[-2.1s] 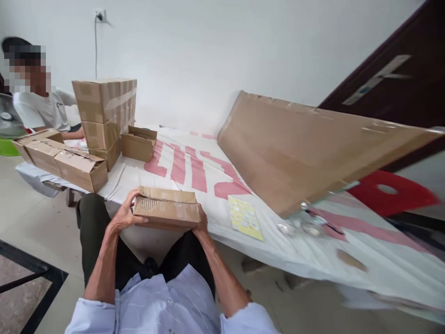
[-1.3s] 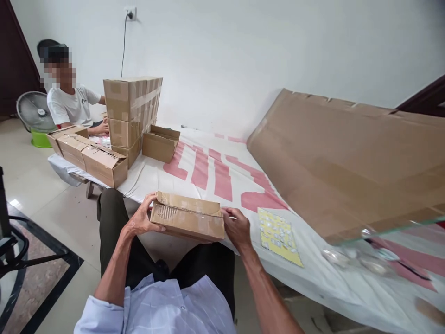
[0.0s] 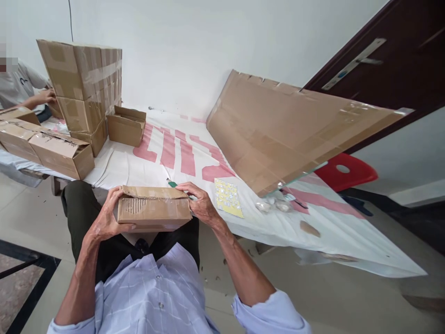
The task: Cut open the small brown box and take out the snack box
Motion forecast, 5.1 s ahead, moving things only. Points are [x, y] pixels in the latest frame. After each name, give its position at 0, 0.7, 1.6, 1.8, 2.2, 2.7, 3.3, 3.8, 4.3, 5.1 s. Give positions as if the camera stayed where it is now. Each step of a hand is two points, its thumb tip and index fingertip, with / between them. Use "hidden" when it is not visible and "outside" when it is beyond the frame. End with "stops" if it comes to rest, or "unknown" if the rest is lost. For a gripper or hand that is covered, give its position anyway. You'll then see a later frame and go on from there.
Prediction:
small brown cardboard box: [154, 209] [152, 214] [156, 195] [157, 190] [156, 191] stops
green utility knife: [172, 184] [178, 192] [189, 178] [186, 173] [186, 176] [181, 179] [172, 183] [194, 184] [201, 179] [190, 181]
left hand: [135, 226]/[130, 193] [159, 246]/[141, 192] [148, 216]/[125, 179] [148, 208]/[126, 174] [144, 204]/[127, 175] [136, 210]/[138, 182] [135, 208]/[137, 180] [130, 208]/[132, 182] [133, 207]/[134, 182] [136, 203]/[137, 185]
right hand: [180, 196]/[174, 191] [182, 200]/[182, 197] [198, 173]/[198, 184] [195, 170]/[194, 179] [193, 172]/[193, 181] [188, 174]/[189, 184] [178, 180]/[185, 185] [202, 182]/[208, 188] [205, 180]/[206, 185] [183, 177]/[179, 176]

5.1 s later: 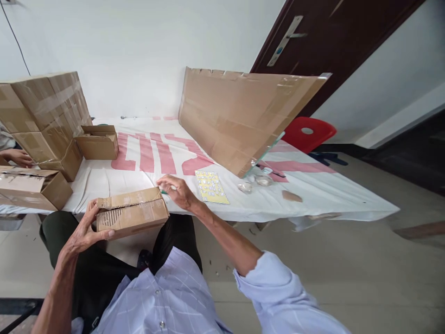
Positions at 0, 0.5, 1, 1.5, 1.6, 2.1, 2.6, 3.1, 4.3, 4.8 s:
small brown cardboard box: [132, 212] [131, 211] [131, 213] [132, 212] [132, 212] [131, 211] [132, 208] [129, 212] [132, 204] [123, 177]
green utility knife: [164, 189] [171, 176] [151, 196] [152, 195] [151, 195] [157, 194] [171, 197] [178, 200] stops
yellow snack box: hidden hidden hidden hidden hidden hidden hidden [130, 223] [128, 207] [118, 148]
left hand: [113, 227]/[113, 207] [114, 230]/[113, 206] [114, 230]/[112, 207] [114, 229]/[111, 206] [114, 229]/[112, 206] [114, 228]/[112, 202] [113, 237]/[108, 196] [115, 239]/[107, 197] [117, 223]/[110, 186] [108, 183]/[99, 153]
right hand: [158, 186]/[156, 185] [172, 181]/[170, 186] [148, 197]/[155, 195] [150, 197]/[159, 194] [150, 197]/[160, 194] [160, 194]/[169, 192] [170, 189]/[166, 188] [144, 228]/[142, 230] [138, 212]/[135, 209] [129, 151]/[120, 137]

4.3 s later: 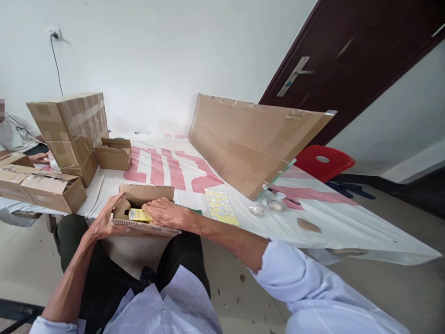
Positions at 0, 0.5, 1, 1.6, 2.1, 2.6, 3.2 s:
small brown cardboard box: [145, 212] [138, 186] [138, 193] stops
yellow snack box: [140, 215] [138, 159] [132, 156] [133, 164] [123, 165] [124, 167] [98, 142]
left hand: [130, 229]/[126, 193] [124, 190]/[118, 162] unknown
right hand: [150, 221]/[147, 218] [148, 163]/[140, 150] [140, 150]/[137, 140] [139, 140]/[138, 135] [128, 164]/[129, 160] [130, 166]/[129, 160] [151, 162]/[156, 152]

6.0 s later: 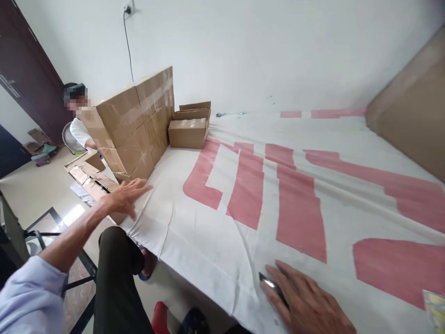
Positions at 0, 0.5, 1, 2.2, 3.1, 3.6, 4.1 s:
small brown cardboard box: [115, 202] [128, 209] [175, 232] [212, 244] [223, 250] [222, 245] [227, 245]
left hand: [139, 220]/[154, 190] [136, 223]/[147, 197] [171, 231]/[167, 194] [169, 268]/[164, 207] [192, 293]/[178, 220] [222, 302]/[195, 221] [219, 300]/[195, 221]
right hand: [272, 289]/[261, 272] [269, 285]/[264, 272] [275, 295]/[276, 276] [251, 279]/[254, 258] [284, 283]/[293, 268] [196, 264]/[193, 266] [200, 257]/[201, 271]

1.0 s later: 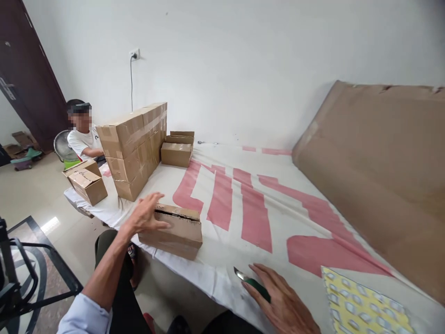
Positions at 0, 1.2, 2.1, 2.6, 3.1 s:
small brown cardboard box: [171, 232] [200, 240] [206, 242] [205, 235] [209, 235]
left hand: [171, 228]/[167, 198] [169, 257]/[165, 209] [188, 276]/[175, 220] [211, 276]/[190, 218] [209, 275]/[190, 218]
right hand: [246, 280]/[246, 267] [229, 264]/[231, 249] [250, 259]/[256, 253] [193, 247]/[190, 249] [195, 242]/[196, 253]

